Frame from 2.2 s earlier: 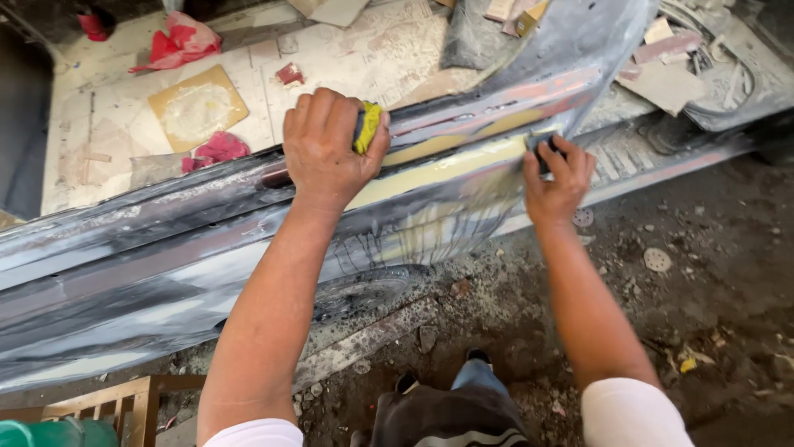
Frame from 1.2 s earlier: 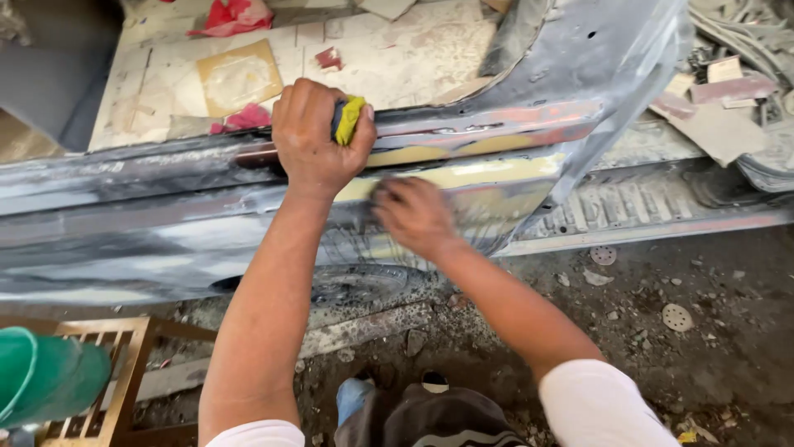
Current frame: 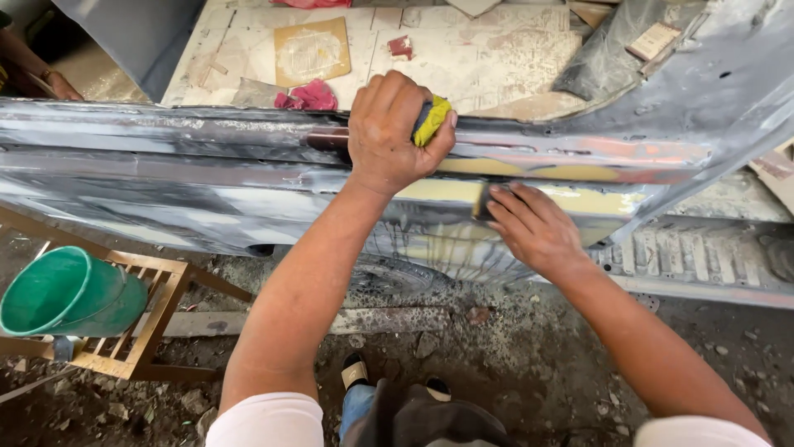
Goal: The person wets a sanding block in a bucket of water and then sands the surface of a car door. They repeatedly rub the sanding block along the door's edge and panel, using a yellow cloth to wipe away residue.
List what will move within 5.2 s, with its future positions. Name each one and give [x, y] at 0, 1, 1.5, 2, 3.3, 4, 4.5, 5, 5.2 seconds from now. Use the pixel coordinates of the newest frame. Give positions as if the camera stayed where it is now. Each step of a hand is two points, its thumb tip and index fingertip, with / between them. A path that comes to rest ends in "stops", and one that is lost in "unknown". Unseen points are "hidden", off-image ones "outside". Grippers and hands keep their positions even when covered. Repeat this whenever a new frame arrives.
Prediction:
yellow cloth: [431, 120] [430, 109] [426, 113] [438, 134] [577, 201] [345, 192] stops
dark sanding block: [490, 201] [390, 189] [551, 199] [457, 191] [605, 204] [374, 192] [515, 208] [519, 199] [510, 198]
left hand: [451, 111]/[429, 104] [450, 108]/[425, 100] [445, 102]/[423, 95] [450, 130]/[433, 118] [560, 209]/[564, 196] [352, 186]/[345, 176] [351, 180]/[342, 174] stops
right hand: [496, 222]/[494, 204] [406, 209]/[389, 189] [547, 221]/[549, 202] [472, 208]/[457, 199] [592, 226]/[603, 208] [398, 214]/[384, 198] [513, 216]/[515, 208] [514, 216]/[517, 202] [506, 215]/[509, 200]

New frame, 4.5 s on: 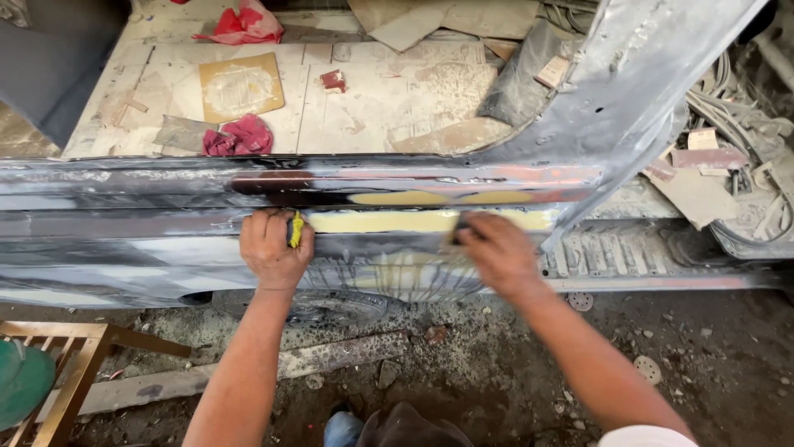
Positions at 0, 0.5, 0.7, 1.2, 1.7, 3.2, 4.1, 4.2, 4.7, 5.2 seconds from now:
yellow cloth: [295, 228] [288, 225] [290, 227] [285, 226] [290, 226] [349, 229] stops
dark sanding block: [463, 231] [465, 223] [457, 223] [464, 219] [335, 230] [521, 224] [441, 233] [513, 232] [473, 191] [404, 192]
left hand: [300, 217]/[290, 212] [295, 220]/[285, 210] [298, 221]/[286, 209] [296, 219]/[285, 208] [305, 217]/[287, 210] [362, 223]/[351, 214] stops
right hand: [462, 239]/[463, 231] [463, 239]/[464, 225] [455, 239]/[456, 225] [460, 238]/[462, 221] [359, 245]/[343, 232] [506, 228]/[521, 219] [427, 246]/[438, 235] [498, 237]/[511, 227] [457, 202]/[471, 183] [401, 205]/[407, 185]

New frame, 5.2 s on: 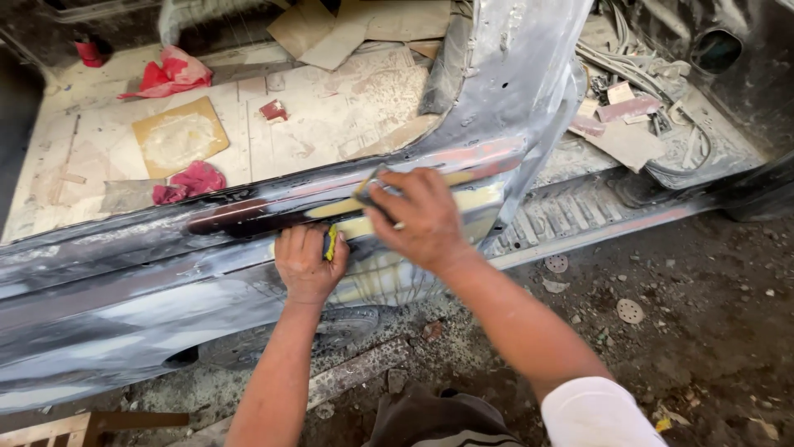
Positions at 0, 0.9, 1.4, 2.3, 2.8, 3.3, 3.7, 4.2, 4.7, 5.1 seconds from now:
yellow cloth: [330, 242] [391, 241] [268, 219] [263, 217] [350, 204] [349, 201] [350, 201] [350, 203] [370, 205] [447, 189]
dark sanding block: [377, 192] [422, 187] [485, 178] [323, 221] [386, 210] [408, 203] [447, 194] [526, 166] [540, 155] [503, 164]
left hand: [339, 232]/[326, 225] [399, 238]/[385, 230] [285, 208]/[267, 208] [275, 197]/[258, 194] [357, 193]/[340, 183] [362, 191]/[345, 179] [364, 189]/[347, 181] [364, 187]/[347, 182] [381, 189]/[364, 181] [459, 183]/[445, 166]
right hand: [377, 206]/[378, 185] [411, 191]/[416, 175] [474, 184]/[484, 166] [317, 222]/[319, 201] [378, 225]/[373, 217] [406, 225]/[400, 207] [451, 195]/[454, 188] [504, 171]/[527, 157] [524, 167]/[539, 149] [491, 174]/[501, 152]

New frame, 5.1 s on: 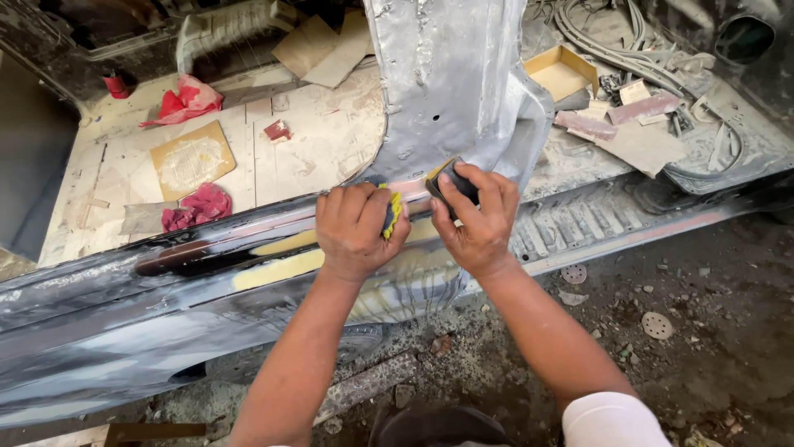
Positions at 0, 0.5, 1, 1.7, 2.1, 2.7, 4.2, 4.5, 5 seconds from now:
yellow cloth: [392, 214] [316, 226] [292, 235] [388, 269] [378, 274] [379, 290] [408, 271] [409, 271] [417, 201]
dark sanding block: [452, 185] [420, 198] [457, 188] [418, 234] [392, 239] [394, 248] [378, 259] [386, 261] [318, 222]
left hand: [404, 207]/[387, 191] [330, 219]/[312, 212] [305, 218]/[288, 216] [408, 258]/[400, 215] [382, 252]/[387, 238] [390, 270]/[381, 221] [356, 269]/[365, 254] [369, 280]/[369, 269] [340, 233]/[320, 218]
right hand: [441, 195]/[447, 174] [414, 213]/[417, 194] [445, 192]/[449, 172] [448, 213]/[428, 211] [403, 249]/[398, 221] [415, 235]/[406, 233] [391, 254]/[394, 245] [393, 260]/[387, 238] [394, 193]/[421, 187]

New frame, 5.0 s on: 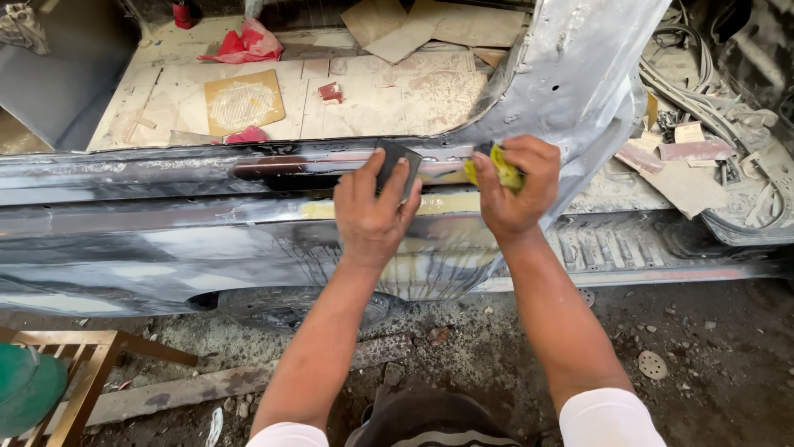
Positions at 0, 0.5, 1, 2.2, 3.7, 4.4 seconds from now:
dark sanding block: [397, 166] [368, 156] [379, 168] [345, 174] [371, 205] [430, 213]
left hand: [414, 183]/[401, 163] [390, 177]/[374, 159] [396, 187]/[383, 173] [365, 181]/[350, 172] [378, 221]/[371, 212] [441, 229]/[431, 213]
right hand: [477, 156]/[508, 154] [465, 153]/[491, 146] stops

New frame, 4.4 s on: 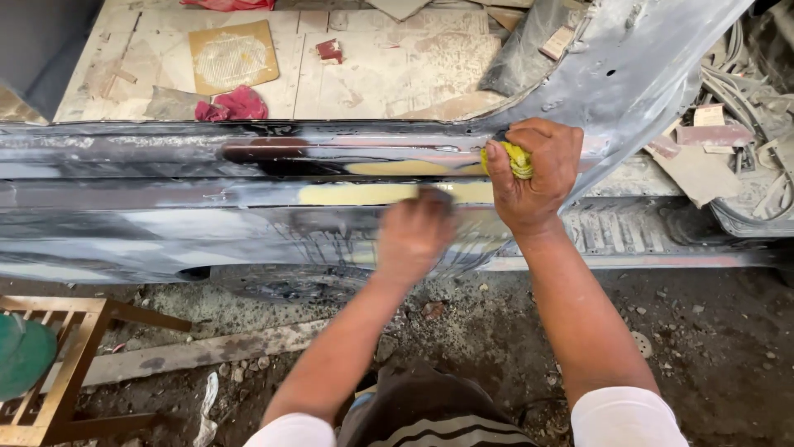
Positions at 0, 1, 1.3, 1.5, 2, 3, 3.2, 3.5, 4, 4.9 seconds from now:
yellow cloth: [509, 159] [546, 194] [546, 196] [546, 195] [546, 195] [545, 193] [544, 197] [544, 197] [546, 201] [515, 197]
dark sanding block: [435, 202] [360, 203] [453, 203] [447, 203] [462, 205] [327, 202] [381, 202] [429, 204] [444, 206] [384, 208]
left hand: [447, 219]/[437, 203] [354, 231]/[363, 211] [454, 233]/[456, 217] [444, 231]/[445, 221] [450, 229]/[447, 223] [337, 223]/[334, 223] [384, 221]/[391, 208] [429, 228]/[433, 223] [439, 230]/[439, 221] [384, 237]/[390, 220]
right hand: [488, 141]/[509, 137] [542, 177]/[555, 177] [541, 179]/[553, 182] [540, 179]/[554, 180] [540, 176]/[555, 180] [534, 175]/[550, 177] [532, 179]/[549, 181] [531, 178]/[545, 188] [535, 180]/[552, 187] [505, 190]/[522, 183]

